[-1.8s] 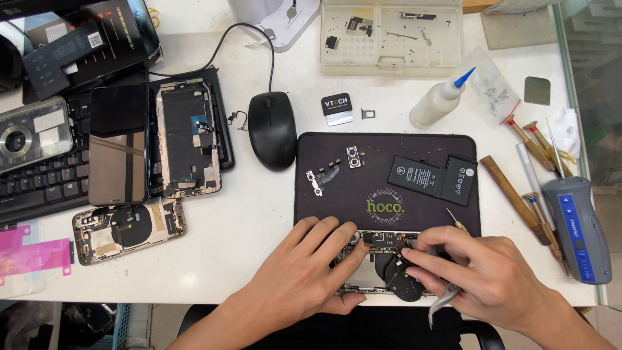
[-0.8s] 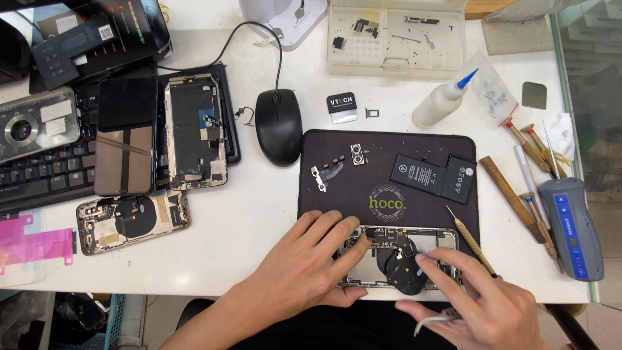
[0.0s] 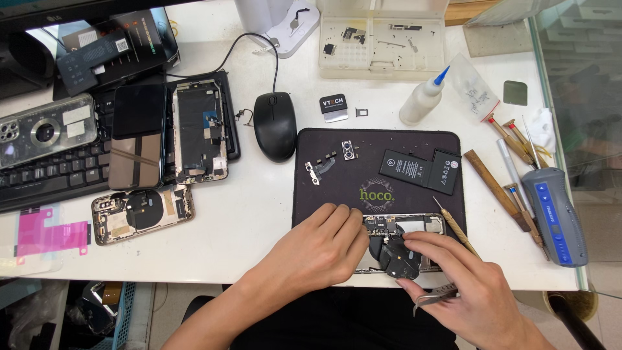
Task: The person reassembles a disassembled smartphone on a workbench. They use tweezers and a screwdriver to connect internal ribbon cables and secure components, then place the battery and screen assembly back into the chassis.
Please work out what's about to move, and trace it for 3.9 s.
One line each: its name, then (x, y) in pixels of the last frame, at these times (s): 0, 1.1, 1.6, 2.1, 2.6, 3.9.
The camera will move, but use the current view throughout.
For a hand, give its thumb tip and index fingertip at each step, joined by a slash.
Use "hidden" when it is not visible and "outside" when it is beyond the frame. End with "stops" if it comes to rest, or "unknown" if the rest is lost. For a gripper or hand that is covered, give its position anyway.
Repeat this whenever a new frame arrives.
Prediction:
curved metal tweezers: (437, 295) (432, 281) (401, 300) (401, 281) (413, 273) (427, 279)
black round wireless charging coil: (398, 257) (388, 247) stops
left hand: (346, 244)/(353, 226) (346, 241)/(357, 223) (346, 242)/(356, 228) (357, 247)/(357, 228) (353, 250)/(355, 226) (337, 254)/(354, 228)
right hand: (403, 285)/(409, 245) (402, 269)/(408, 232) (390, 276)/(378, 254) (392, 256)/(380, 237) (389, 247)/(387, 233) (409, 255)/(406, 237)

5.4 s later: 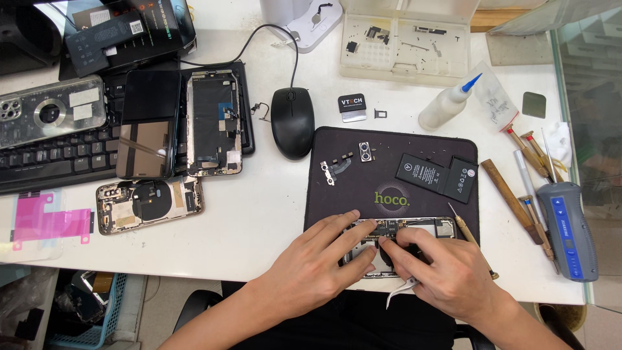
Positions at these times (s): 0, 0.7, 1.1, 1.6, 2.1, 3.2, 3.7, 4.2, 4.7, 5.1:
curved metal tweezers: (406, 286) (402, 281) (388, 292) (399, 279) (432, 291) (423, 280) (417, 286) (422, 280) (402, 286) (389, 285)
left hand: (369, 272)/(370, 246) (362, 260)/(361, 233) (362, 260)/(358, 232) (360, 260)/(364, 230) (359, 263)/(369, 230) (371, 267)/(387, 240) (371, 275)/(390, 242) (346, 271)/(349, 229) (350, 278)/(354, 239) (350, 279)/(350, 233)
right hand: (404, 261)/(384, 241) (393, 255)/(376, 238) (386, 258)/(382, 241) (389, 256)/(376, 242) (423, 260)/(408, 243) (407, 251)/(404, 238) (410, 261)/(397, 243) (409, 256)/(398, 239) (391, 266)/(374, 243) (380, 265)/(364, 242)

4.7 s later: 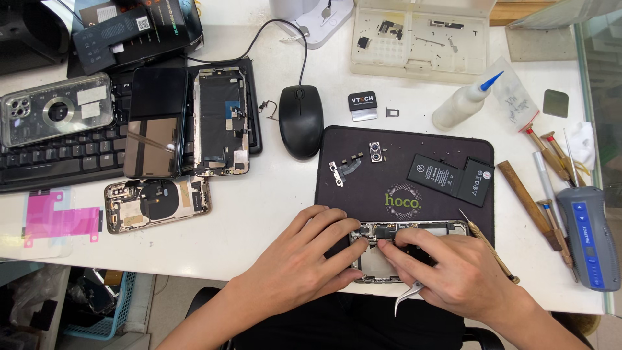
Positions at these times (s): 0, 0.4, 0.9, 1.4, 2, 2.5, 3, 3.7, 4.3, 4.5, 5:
curved metal tweezers: (412, 290) (399, 289) (402, 286) (398, 286) (397, 286) (395, 286) (394, 283) (392, 279) stops
left hand: (358, 280)/(363, 241) (358, 282)/(359, 235) (357, 284)/(354, 253) (353, 284)/(358, 249) (349, 285)/(354, 250) (341, 269)/(355, 250) (333, 257)/(343, 250) (330, 254)/(350, 243) (331, 254)/(347, 241) (330, 252)/(348, 240) (332, 252)/(341, 242)
right hand: (400, 269)/(384, 245) (390, 267)/(373, 244) (394, 267)/(372, 244) (391, 266)/(370, 246) (389, 267)/(369, 246) (386, 267)/(368, 246) (387, 262)/(369, 245) stops

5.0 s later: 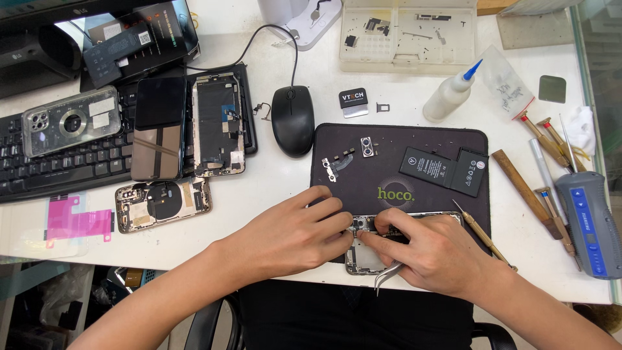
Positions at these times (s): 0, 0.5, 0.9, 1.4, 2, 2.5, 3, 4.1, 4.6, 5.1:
curved metal tweezers: (391, 271) (390, 271) (388, 266) (389, 264) (426, 273) (440, 284) (446, 282) (457, 265) stops
small thin black flex cable: hidden (355, 228) (322, 230) (324, 228) (328, 225) (328, 225) (328, 225) hidden hidden hidden
left hand: (329, 246)/(338, 236) (332, 244)/(341, 235) (304, 253)/(318, 231) (355, 244)/(354, 220) (342, 245)/(353, 226) (342, 250)/(351, 229) (338, 257)/(349, 230) (353, 284)/(349, 222) (354, 288)/(348, 228) (344, 279)/(346, 227)
right hand: (385, 252)/(363, 237) (384, 252)/(363, 237) (382, 248)/(363, 233) (392, 244)/(362, 229) (411, 247)/(394, 224) (429, 265)/(412, 233) (433, 259)/(422, 233) (439, 232)/(436, 214) stops

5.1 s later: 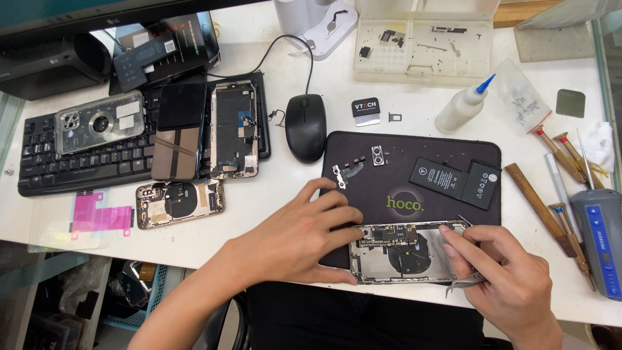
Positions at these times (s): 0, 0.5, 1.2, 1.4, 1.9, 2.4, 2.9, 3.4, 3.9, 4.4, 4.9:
curved metal tweezers: (466, 283) (467, 283) (462, 215) (468, 211) (477, 218) (476, 222) (477, 224) (492, 237) stops
dual camera module: (377, 156) (377, 156) (377, 156) (377, 156) (377, 156) (375, 153) (378, 161) (377, 250) (368, 238) (364, 233) (365, 233)
small thin black flex cable: hidden hidden (323, 238) (321, 241) (313, 210) stops
left hand: (352, 287)/(357, 235) (351, 272)/(356, 221) (320, 251)/(318, 224) (325, 245)/(318, 227) (277, 204)/(275, 190) (373, 170)/(366, 138) (378, 172)/(372, 145) (371, 251)/(361, 236) (365, 263)/(345, 226) (354, 272)/(352, 241) (358, 271)/(360, 238)
right hand: (449, 247)/(447, 229) (450, 246)/(449, 229) (469, 231)/(476, 210) (473, 225)/(478, 204) (479, 225)/(483, 205) (477, 230)/(479, 209) (482, 233)/(484, 213) (397, 255)/(391, 235) (389, 240)/(387, 227) (390, 261)/(376, 236) (382, 260)/(374, 238)

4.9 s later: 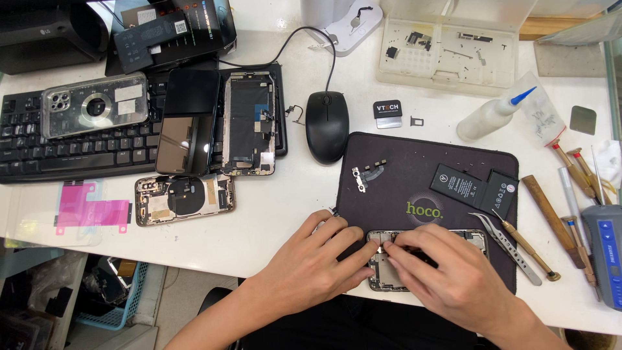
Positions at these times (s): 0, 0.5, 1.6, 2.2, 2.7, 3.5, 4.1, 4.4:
left hand: (369, 276)/(373, 243) (371, 274)/(377, 243) (375, 297)/(374, 245) stops
right hand: (395, 265)/(389, 244) (404, 271)/(392, 246) (403, 272)/(398, 253) (405, 256)/(396, 243) (401, 254)/(395, 245) (404, 264)/(395, 248) (395, 266)/(386, 252) (397, 264)/(388, 250)

